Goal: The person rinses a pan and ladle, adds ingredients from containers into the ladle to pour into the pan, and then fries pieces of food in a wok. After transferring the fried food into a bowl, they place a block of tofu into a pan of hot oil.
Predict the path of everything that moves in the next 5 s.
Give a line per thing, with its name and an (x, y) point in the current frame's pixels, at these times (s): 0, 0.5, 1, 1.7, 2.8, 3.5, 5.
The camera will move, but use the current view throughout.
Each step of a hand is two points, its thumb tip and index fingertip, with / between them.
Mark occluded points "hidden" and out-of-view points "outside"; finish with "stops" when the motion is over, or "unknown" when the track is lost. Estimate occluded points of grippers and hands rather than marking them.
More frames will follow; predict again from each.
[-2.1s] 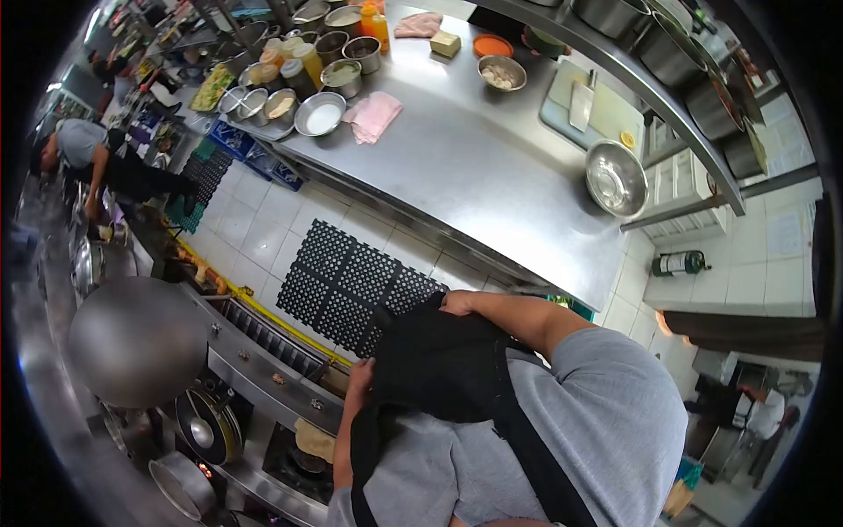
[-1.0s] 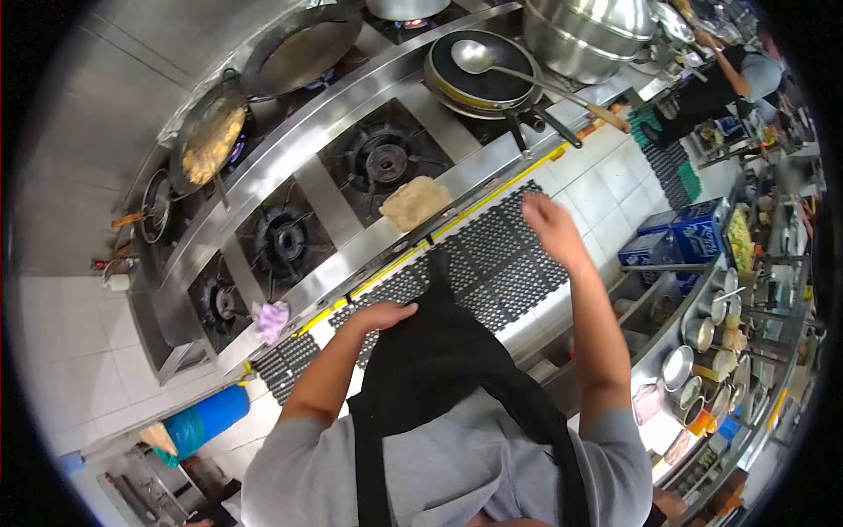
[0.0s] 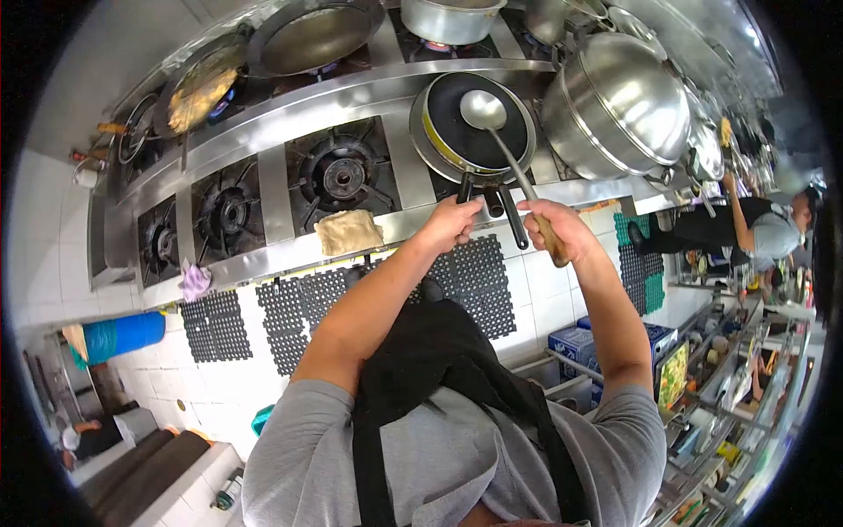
black pan with yellow exterior: (476, 124) (303, 189) (150, 373) (93, 350) (61, 255) (66, 244) (68, 230)
steel ladle with wooden handle: (515, 169) (359, 240) (158, 396) (88, 353) (56, 244) (67, 234) (58, 231)
left hand: (482, 200)/(472, 210) (315, 346)/(312, 351) (193, 446)/(196, 450) (107, 389)/(110, 393) (64, 293)/(66, 295) (65, 278)/(67, 283) (66, 263)/(66, 268)
right hand: (531, 201)/(521, 208) (414, 344)/(410, 320) (187, 436)/(174, 418) (90, 365)/(87, 357) (59, 281)/(59, 269) (65, 252)/(66, 253) (56, 253)/(57, 253)

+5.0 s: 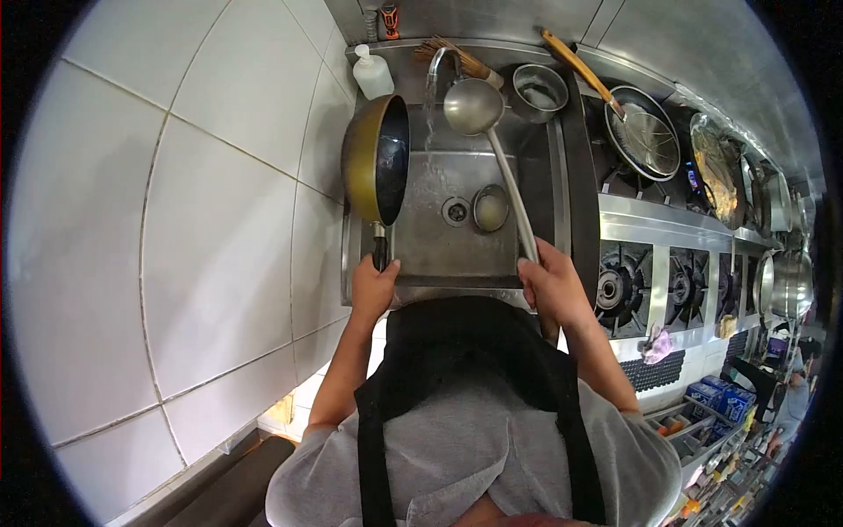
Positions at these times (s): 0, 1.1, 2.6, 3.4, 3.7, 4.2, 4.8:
black pan with yellow exterior: (377, 161) (309, 130) (375, 188) (393, 194) (387, 195) (389, 198) (378, 224)
steel ladle with wooden handle: (510, 184) (513, 172) (505, 155) (490, 207) (475, 193) (473, 161) (499, 179)
left hand: (396, 260)/(384, 271) (369, 266)/(357, 277) (400, 300)/(393, 308) (398, 302)/(392, 310) (398, 306)/(391, 312) (400, 311)/(393, 317) (395, 337)/(396, 337)
right hand: (523, 262)/(521, 262) (539, 226)/(527, 214) (554, 172)/(524, 180) (545, 284)/(535, 262) (539, 268)/(531, 230) (518, 185)/(478, 187) (575, 227)/(525, 221)

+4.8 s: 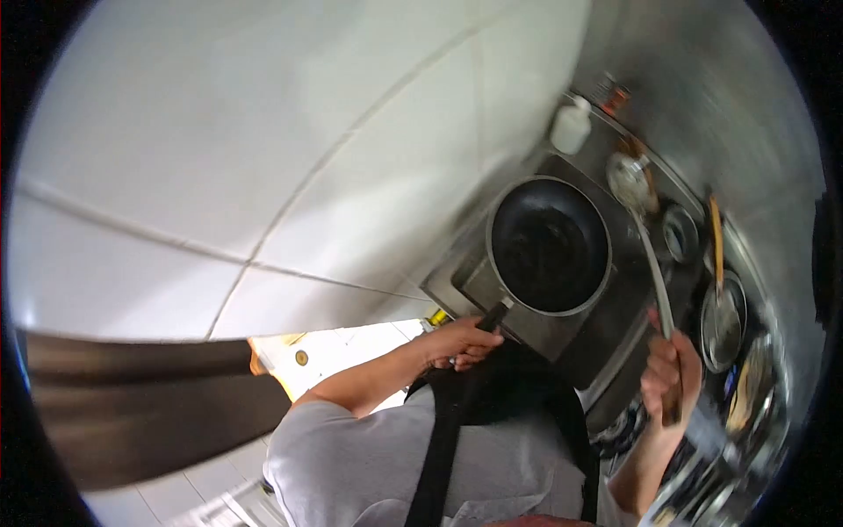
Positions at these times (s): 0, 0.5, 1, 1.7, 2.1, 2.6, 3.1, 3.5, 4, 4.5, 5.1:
black pan with yellow exterior: (549, 245) (538, 251) (559, 234) (561, 235) stops
steel ladle with wooden handle: (657, 277) (646, 282) (662, 274) (651, 283) (639, 297) (635, 260) (649, 255) (658, 268) (656, 276) (652, 283) (662, 295)
left hand: (500, 337)/(495, 338) (493, 341)/(488, 341) (515, 319)/(503, 319) (514, 317)/(503, 318) (514, 318)/(504, 318) (515, 321)/(505, 321) (514, 322)/(505, 322) (518, 322)/(508, 322) (516, 324)/(504, 324) stops
right hand: (680, 336)/(655, 314) (672, 336)/(645, 317) (677, 307)/(658, 294) (666, 326)/(650, 313) (642, 360)/(636, 340) (638, 324)/(629, 305) (662, 290)/(643, 274) (672, 309)/(653, 292) (671, 315)/(652, 300) (665, 317)/(646, 304) (663, 369)/(657, 338)

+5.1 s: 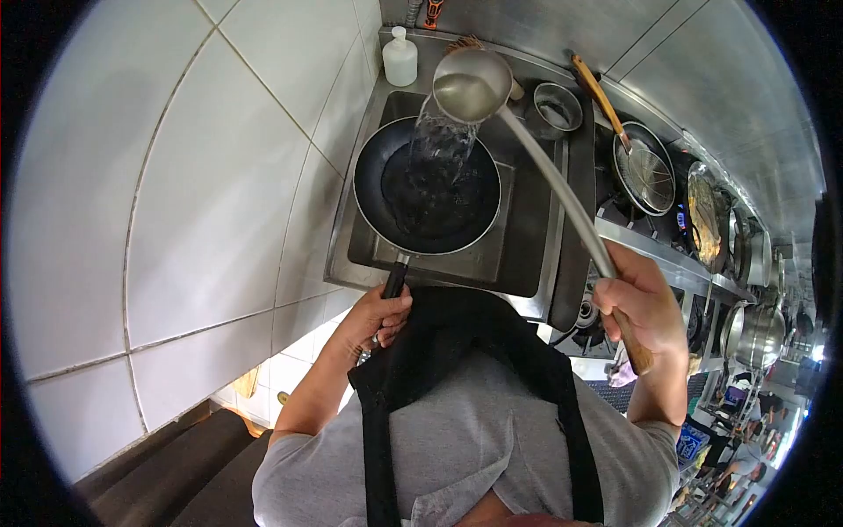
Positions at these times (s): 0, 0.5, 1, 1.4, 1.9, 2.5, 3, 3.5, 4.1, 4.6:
black pan with yellow exterior: (427, 186) (439, 181) (431, 199) (413, 225) (475, 232) (554, 316) (648, 360) (697, 351) (715, 356) (719, 350)
steel ladle with wooden handle: (566, 198) (634, 158) (544, 148) (559, 161) (606, 320) (611, 469) (644, 476) (639, 466) (704, 440) (729, 405)
left hand: (413, 296)/(402, 301) (423, 304)/(413, 308) (419, 323)/(412, 326) (424, 357)/(416, 360) (444, 351)/(435, 350) (509, 425)/(500, 421) (621, 448)/(614, 446) (683, 419)/(680, 419) (713, 399)/(711, 400) (714, 391)/(713, 392)
right hand: (604, 285)/(584, 249) (644, 290)/(660, 228) (567, 209)/(568, 177) (586, 214)/(580, 179) (647, 330)/(659, 300) (615, 460)/(625, 438) (635, 487)/(638, 472) (629, 479)/(628, 471) (690, 461)/(691, 453) (718, 423)/(718, 420)

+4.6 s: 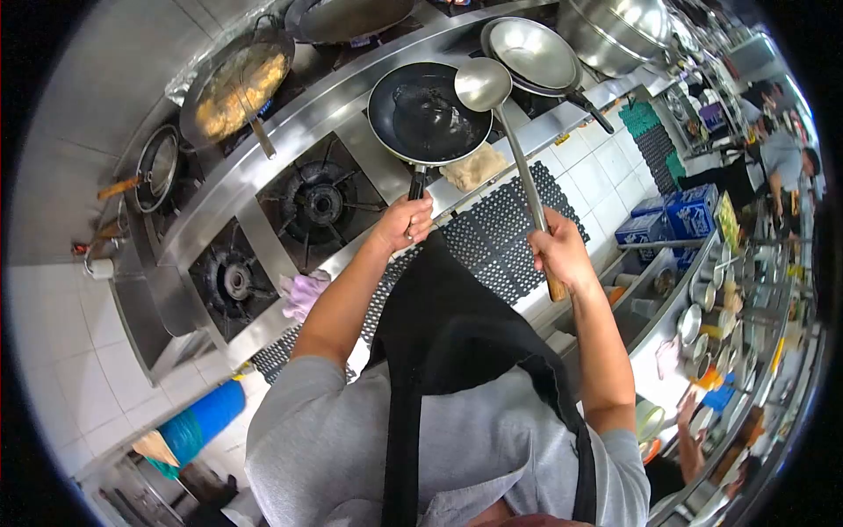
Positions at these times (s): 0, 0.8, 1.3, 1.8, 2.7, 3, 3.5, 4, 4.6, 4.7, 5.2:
black pan with yellow exterior: (429, 115) (446, 113) (446, 113) (446, 113) (446, 113) (446, 113) (438, 99) (463, 103) stops
steel ladle with wooden handle: (523, 171) (507, 122) (505, 130) (506, 134) (498, 143) (494, 136) (486, 135) (512, 146) stops
beige folded cloth: (474, 166) (474, 166) (474, 166) (474, 166) (465, 186) (387, 224) (404, 220) stops
yellow utility lighter: hidden hidden hidden hidden hidden hidden hidden (794, 286) (776, 313) (775, 318) (768, 287)
left hand: (428, 199)/(426, 201) (442, 267)/(447, 271) (541, 364)/(540, 365) (537, 357)/(535, 345) (501, 200)/(482, 173) (421, 231)/(402, 211) (469, 162)/(473, 181) (504, 146)/(507, 165) (495, 163)/(473, 169) (494, 175)/(475, 184) (465, 230)/(473, 238)
right hand: (532, 237)/(528, 230) (550, 185)/(544, 160) (554, 190)/(549, 170) (551, 194)/(551, 179) (550, 180)/(553, 170) (553, 169)/(561, 164) (533, 166)/(540, 164) (716, 217)/(725, 214) (762, 319)/(770, 323) (761, 326)/(762, 323) (765, 296)/(768, 296)

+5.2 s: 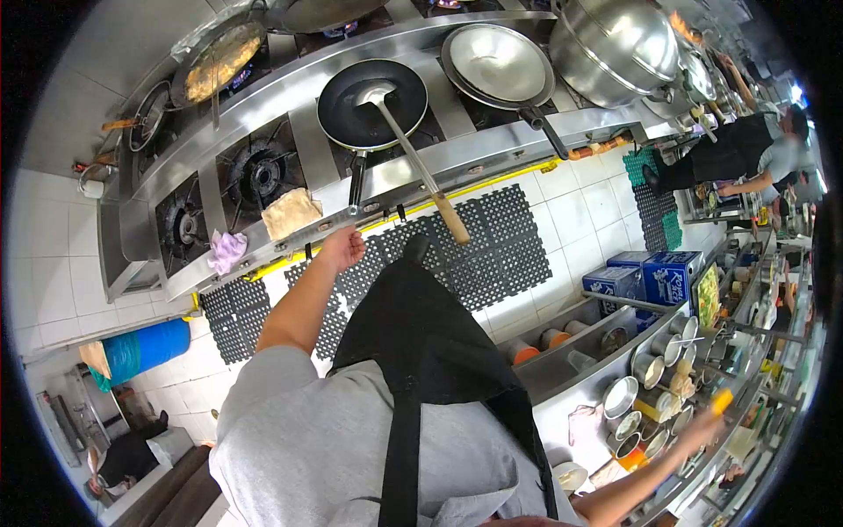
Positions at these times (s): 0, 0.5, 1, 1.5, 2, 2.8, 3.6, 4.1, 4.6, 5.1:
yellow utility lighter: (721, 402) (426, 151) (410, 146) (406, 139) (409, 144) (708, 290) hidden hidden hidden hidden
left hand: (353, 224)/(359, 235) (371, 207)/(381, 205) (366, 208)/(375, 204) (366, 207)/(377, 202) (366, 206)/(374, 202) (372, 227)/(370, 235) (368, 201)/(369, 206) (391, 182)/(394, 187) (391, 183)/(394, 187) (388, 182)/(381, 187)
right hand: (713, 410)/(718, 411) (442, 168)/(438, 170) (422, 148)/(418, 161) (419, 138)/(410, 151) (418, 143)/(411, 153) (689, 304)/(687, 309) (728, 411)/(742, 413) (560, 310)/(567, 298) (565, 313)/(569, 305) (556, 302)/(560, 295)

